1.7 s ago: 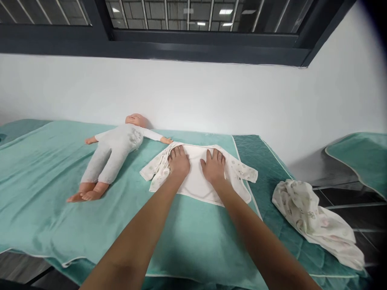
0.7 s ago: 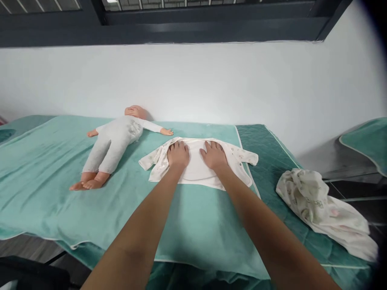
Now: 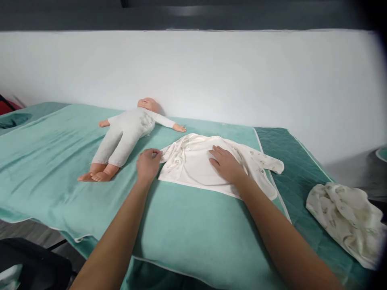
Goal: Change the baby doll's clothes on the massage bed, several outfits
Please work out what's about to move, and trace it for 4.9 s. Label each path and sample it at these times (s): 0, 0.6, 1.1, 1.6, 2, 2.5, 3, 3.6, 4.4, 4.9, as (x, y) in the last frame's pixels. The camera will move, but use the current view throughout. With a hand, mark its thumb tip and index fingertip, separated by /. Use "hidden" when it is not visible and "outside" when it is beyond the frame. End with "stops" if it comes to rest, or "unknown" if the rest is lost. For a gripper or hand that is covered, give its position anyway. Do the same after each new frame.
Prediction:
left hand: (159, 152)/(158, 152) (154, 154)/(150, 157) (149, 144)/(143, 139) (156, 146)/(149, 143) (156, 143)/(154, 144) (144, 143)/(144, 139) (166, 146)/(164, 153) (182, 173)/(182, 167) (149, 166)/(146, 159) (108, 135)/(102, 131)
right hand: (212, 159)/(209, 152) (212, 159)/(209, 152) (211, 159)/(209, 152) (189, 135)/(192, 133) (190, 140)/(188, 136) (188, 136)/(189, 128) (189, 137)/(190, 131) (191, 139)/(190, 134) (186, 139)/(185, 135) (157, 115)/(163, 111)

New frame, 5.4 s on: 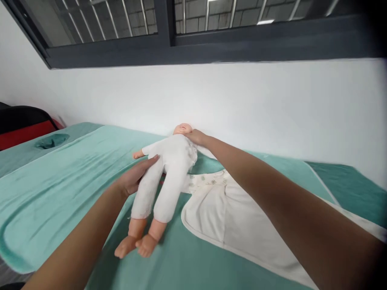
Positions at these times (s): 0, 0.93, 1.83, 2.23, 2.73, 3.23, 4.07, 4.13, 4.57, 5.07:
baby doll with white cloth body: (171, 158) (269, 197) (273, 209) (275, 211) (296, 217) (304, 222) (288, 219) (288, 219) (293, 216) (293, 216)
white printed baby shirt: (260, 222) (260, 222) (260, 222) (250, 217) (243, 216) (248, 219) (252, 222) (251, 222) (250, 219) (285, 230)
right hand: (179, 134)/(183, 137) (282, 149)/(280, 149) (232, 179)/(233, 170) (238, 173)/(239, 165) (252, 170)/(247, 162) (257, 177)/(251, 170) (249, 180)/(249, 177) (252, 179)/(249, 177) (267, 161)/(256, 160) (325, 184)/(311, 184)

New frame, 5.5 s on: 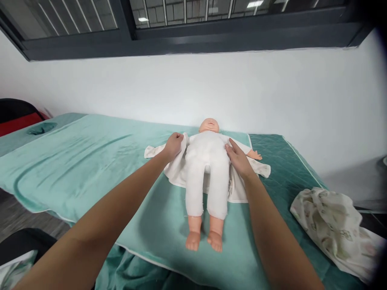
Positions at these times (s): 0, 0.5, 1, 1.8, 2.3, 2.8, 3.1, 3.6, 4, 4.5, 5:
baby doll with white cloth body: (208, 155) (193, 156) (198, 157) (196, 160) (196, 160) (196, 160) (196, 160) (197, 163) (196, 164) (196, 165) (195, 161)
white printed baby shirt: (207, 173) (213, 175) (212, 175) (212, 175) (197, 166) (197, 164) (213, 173) (213, 173) (214, 175) (217, 166) (211, 161)
left hand: (183, 137)/(182, 139) (190, 128)/(189, 132) (195, 157)/(199, 150) (166, 161)/(166, 158) (177, 162)/(184, 158) (196, 135)/(201, 134) (222, 141)/(231, 137) (227, 151)/(234, 147) (227, 149)/(230, 143) (223, 150)/(225, 149) (217, 145)/(215, 143)
right hand: (225, 144)/(228, 139) (210, 153)/(213, 140) (210, 154)/(213, 142) (210, 154)/(213, 142) (210, 155)/(213, 142) (210, 154)/(211, 141) (210, 152)/(207, 144) (214, 161)/(207, 154) (233, 162)/(243, 165) (265, 139)/(268, 143) (225, 140)/(224, 128)

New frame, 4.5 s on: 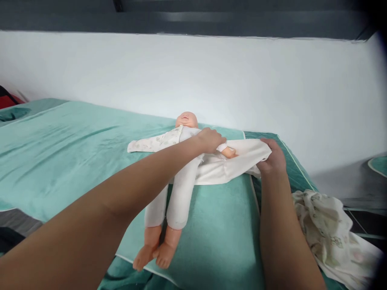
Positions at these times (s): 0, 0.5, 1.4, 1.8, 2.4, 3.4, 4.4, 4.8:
white printed baby shirt: (209, 165) (201, 160) (187, 156) (182, 157) (175, 156) (183, 156) (186, 156) (186, 156)
left hand: (216, 148)/(218, 146) (210, 143)/(208, 140) (188, 127)/(194, 125) (174, 132)/(178, 130) (153, 180)/(161, 175) (151, 176)/(150, 175) (145, 174)/(148, 174) (143, 173)/(146, 172)
right hand: (261, 138)/(263, 143) (218, 138)/(218, 124) (197, 159)/(207, 162) (193, 154)/(191, 156) (188, 181)/(187, 161) (204, 188)/(204, 182) (179, 137)/(180, 128) (185, 160)/(186, 142)

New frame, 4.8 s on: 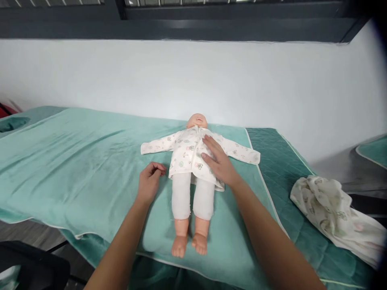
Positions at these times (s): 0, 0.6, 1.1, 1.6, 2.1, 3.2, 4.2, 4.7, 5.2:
baby doll with white cloth body: (194, 160) (194, 160) (194, 160) (194, 160) (202, 154) stops
white printed baby shirt: (196, 154) (196, 154) (196, 154) (196, 154) (203, 148) stops
left hand: (161, 172)/(164, 170) (167, 170)/(167, 160) (167, 166)/(168, 165) (183, 142)/(186, 143) (183, 138)/(187, 137) (178, 138)/(184, 136) (153, 141)/(145, 137) (172, 139)/(172, 138) (180, 146)/(179, 150)
right hand: (202, 155)/(201, 139) (224, 153)/(222, 157) (223, 155)/(224, 157) (227, 148)/(221, 147) (229, 146)/(224, 140) (227, 145)/(223, 142) (241, 153)/(239, 147) (226, 151)/(226, 155) (224, 173)/(223, 165)

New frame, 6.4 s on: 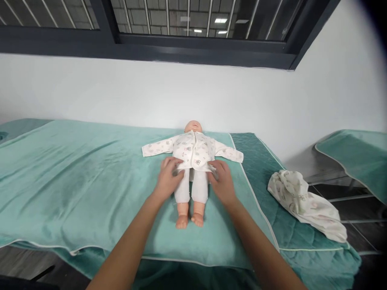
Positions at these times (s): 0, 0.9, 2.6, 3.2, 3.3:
white printed baby pants: (302, 203) (287, 189) (181, 204) (176, 192) (180, 193)
left hand: (181, 170)/(183, 162) (159, 183)/(158, 181) (140, 247)/(143, 154) unknown
right hand: (210, 171)/(208, 163) (285, 191)/(290, 184) (229, 155)/(215, 147) unknown

